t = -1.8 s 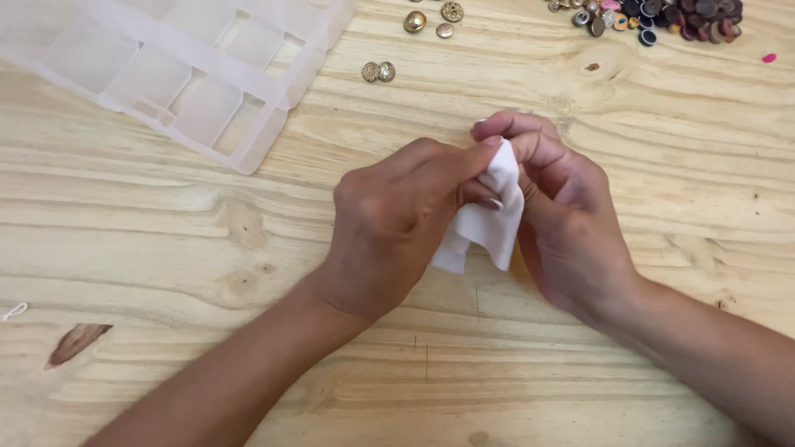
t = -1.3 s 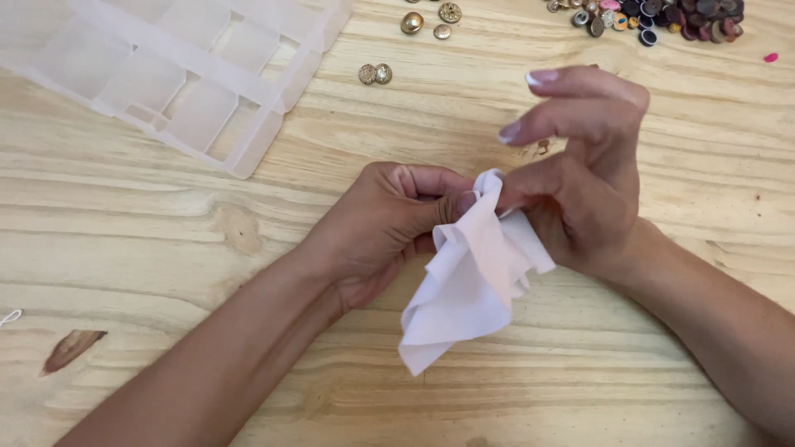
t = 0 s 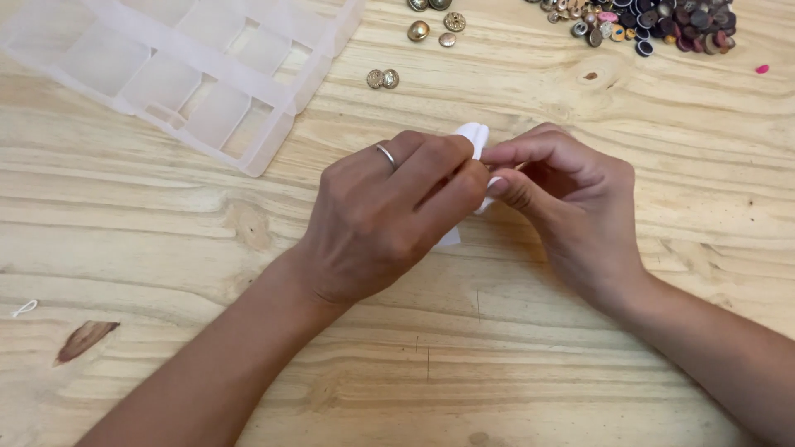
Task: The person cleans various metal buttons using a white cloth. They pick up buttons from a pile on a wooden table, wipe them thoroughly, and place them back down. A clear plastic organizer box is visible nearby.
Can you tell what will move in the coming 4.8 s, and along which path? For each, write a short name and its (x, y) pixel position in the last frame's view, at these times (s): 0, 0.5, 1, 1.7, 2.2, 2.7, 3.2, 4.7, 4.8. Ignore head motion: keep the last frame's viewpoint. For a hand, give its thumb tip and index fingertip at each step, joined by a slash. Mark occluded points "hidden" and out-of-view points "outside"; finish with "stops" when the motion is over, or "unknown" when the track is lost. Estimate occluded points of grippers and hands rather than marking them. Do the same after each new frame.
white cloth: (472, 143) (466, 148) (472, 203) (478, 195) (479, 169) (475, 168) (481, 166) (476, 171) (478, 172)
large gold metal button: (487, 168) (492, 184) (490, 185) (491, 188) (484, 191) (482, 199) (491, 195) hidden hidden
left hand: (479, 154)/(469, 175) (480, 178)/(479, 192) (459, 157)/(470, 180) (470, 165)/(470, 178) (460, 157)/(467, 185) (461, 158)/(457, 190) (468, 165)/(462, 198) (456, 174)/(460, 209) (460, 176)/(467, 203)
right hand: (490, 181)/(490, 156) (499, 194)/(482, 171) (493, 198)/(481, 174) (501, 195)/(470, 178) (485, 203)/(490, 191) (485, 212)/(486, 189) (495, 212)/(481, 190) (475, 226)/(484, 210) (479, 221)/(479, 208)

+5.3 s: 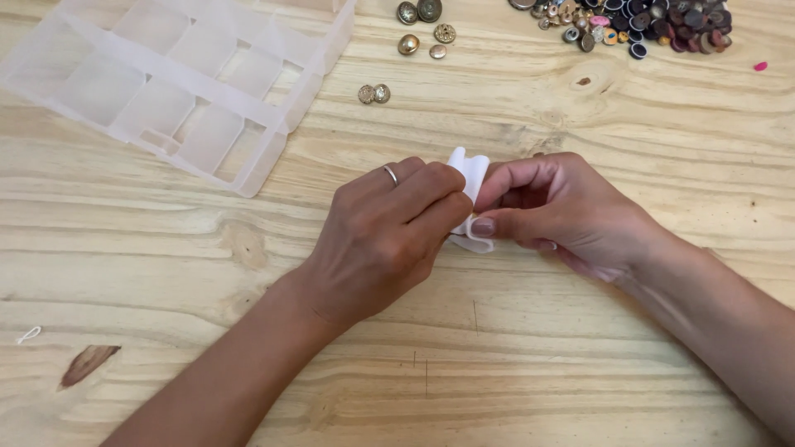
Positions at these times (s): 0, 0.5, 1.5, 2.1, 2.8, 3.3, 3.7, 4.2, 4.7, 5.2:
white cloth: (471, 180) (472, 181) (474, 184) (479, 174) (482, 190) (471, 169) (469, 178) (449, 164) (450, 157) (461, 158)
large gold metal button: hidden (477, 214) hidden hidden hidden hidden hidden (485, 204) (485, 200) (483, 194)
left hand: (448, 182)/(450, 216) (456, 182)/(458, 210) (452, 190)/(454, 223) (464, 195)/(470, 222) (475, 208)/(470, 230) (477, 194)/(469, 217) (482, 212)/(464, 232) (480, 195)/(469, 212) (479, 188)/(464, 209) (471, 178)/(451, 214)
right hand: (476, 229)/(477, 214) (487, 222)/(467, 208) (484, 231)/(478, 221) (503, 234)/(488, 217) (495, 247)/(488, 228) (497, 231)/(481, 211) (488, 239)/(494, 223) (497, 222)/(468, 198) (495, 216)/(472, 193) (482, 212)/(484, 192)

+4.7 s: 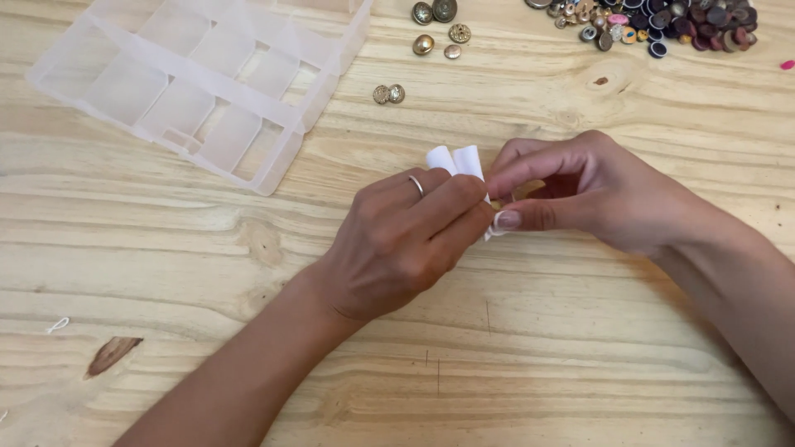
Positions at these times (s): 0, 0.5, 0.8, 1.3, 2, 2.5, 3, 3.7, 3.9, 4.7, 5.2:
white cloth: (460, 165) (471, 166) (466, 170) (477, 171) (492, 168) (486, 172) (490, 174) (488, 172) (491, 175) (492, 185) (483, 185)
large gold metal button: (496, 207) (494, 201) (500, 210) (506, 216) (499, 203) (499, 211) (503, 213) (510, 213) (506, 217) (505, 203) (541, 165)
left hand: (489, 197)/(473, 217) (481, 187)/(460, 222) (490, 200)/(478, 222) (490, 198)/(481, 221) (476, 177)/(478, 201) (485, 193)/(467, 226) (480, 194)/(472, 224) (481, 191)/(476, 226) (486, 196)/(484, 223) (473, 181)/(477, 211) (446, 155)/(460, 134)
right hand: (505, 224)/(483, 200) (492, 219)/(495, 199) (518, 225)/(491, 206) (521, 228)/(497, 206) (502, 222)/(498, 196) (497, 230)/(497, 204) (518, 225)/(497, 204) (530, 215)/(496, 199) (515, 232)/(512, 207) (501, 224)/(501, 194) (542, 186)/(539, 141)

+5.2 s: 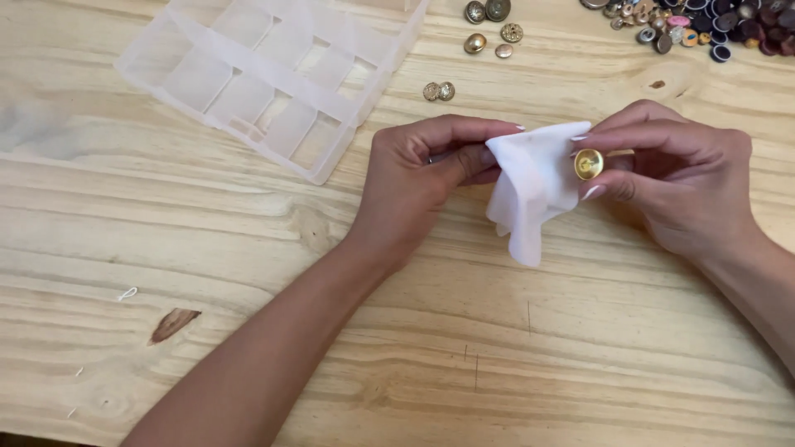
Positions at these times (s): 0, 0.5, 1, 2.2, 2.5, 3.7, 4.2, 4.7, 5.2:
white cloth: (532, 180) (526, 216) (523, 230) (530, 242) (533, 251) (540, 280) (535, 298) (534, 274) (530, 269)
large gold metal button: (589, 164) (562, 177) (552, 182) hidden hidden (563, 208) stops
left hand: (496, 149)/(512, 129) (526, 172)/(549, 162) (534, 186)/(538, 168) (538, 193)/(540, 188) (532, 201)/(539, 196) (543, 216)/(550, 215) (580, 233)/(563, 220) (543, 202)/(554, 204) (547, 205)/(548, 197)
right hand: (589, 185)/(588, 140) (557, 200)/(565, 154) (543, 190)/(552, 165) (549, 195)/(552, 176) (563, 198)/(552, 188) (578, 205)/(559, 191) (566, 212)/(540, 208) (564, 208)/(549, 184) (570, 199)/(553, 185)

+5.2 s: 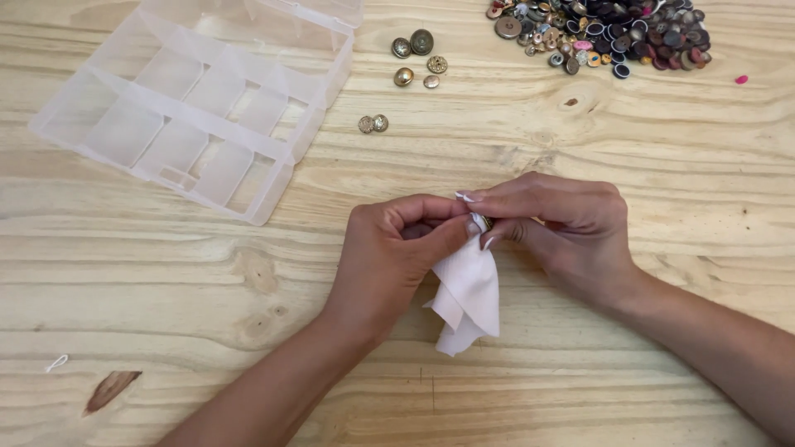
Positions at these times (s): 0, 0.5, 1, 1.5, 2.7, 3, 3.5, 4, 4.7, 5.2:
white cloth: (467, 286) (465, 300) (461, 299) (460, 292) (449, 226) (440, 228) (450, 224) (447, 236) stops
large gold metal button: (484, 222) (481, 219) (492, 230) (492, 235) (539, 163) (491, 204) (474, 187) (466, 202) (449, 213) (456, 208)
left hand: (474, 223)/(477, 215) (470, 221)/(471, 234) (483, 230)/(479, 234) (476, 232)/(479, 223) (420, 160)/(417, 177) (431, 175)/(449, 160) (446, 192)/(462, 179) (448, 191)/(457, 191) (439, 187)/(453, 197) (431, 181)/(454, 187)
right hand: (494, 216)/(476, 205) (486, 221)/(474, 212) (491, 228)/(475, 215) (496, 238)/(483, 217) (532, 174)/(560, 156) (503, 205)/(505, 196) (484, 185)/(486, 172) (477, 208)/(473, 198) (456, 209)/(457, 204) (457, 206)/(460, 204)

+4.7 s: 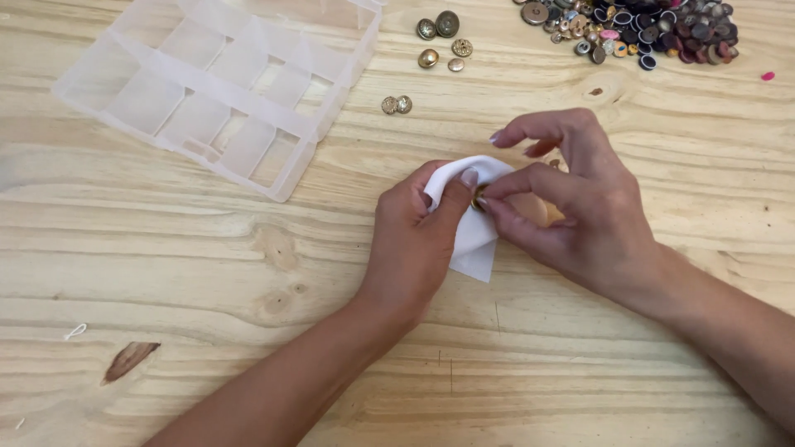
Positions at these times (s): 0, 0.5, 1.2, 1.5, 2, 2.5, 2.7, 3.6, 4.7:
white cloth: (473, 223) (473, 218) (469, 217) (472, 217) (479, 209) (470, 196) (480, 169) (515, 220) (481, 247)
large gold metal button: (481, 199) (489, 194) (484, 204) (488, 190) (481, 220) (571, 131) (556, 149) hidden (504, 186)
left hand: (472, 172)/(485, 183) (465, 165)/(485, 173) (462, 163)/(482, 172) (462, 165)/(481, 173) (466, 167)/(483, 182) (445, 156)/(461, 159) (473, 183)/(488, 143) (518, 204)/(530, 189) (501, 196)/(487, 202)
right hand: (489, 195)/(491, 189) (489, 192)/(494, 190) (485, 201)/(488, 197) (488, 189)/(495, 188) (485, 213)/(495, 214) (578, 143)/(568, 131) (552, 165)/(545, 150) (527, 191)/(513, 175) (513, 188)/(514, 183)

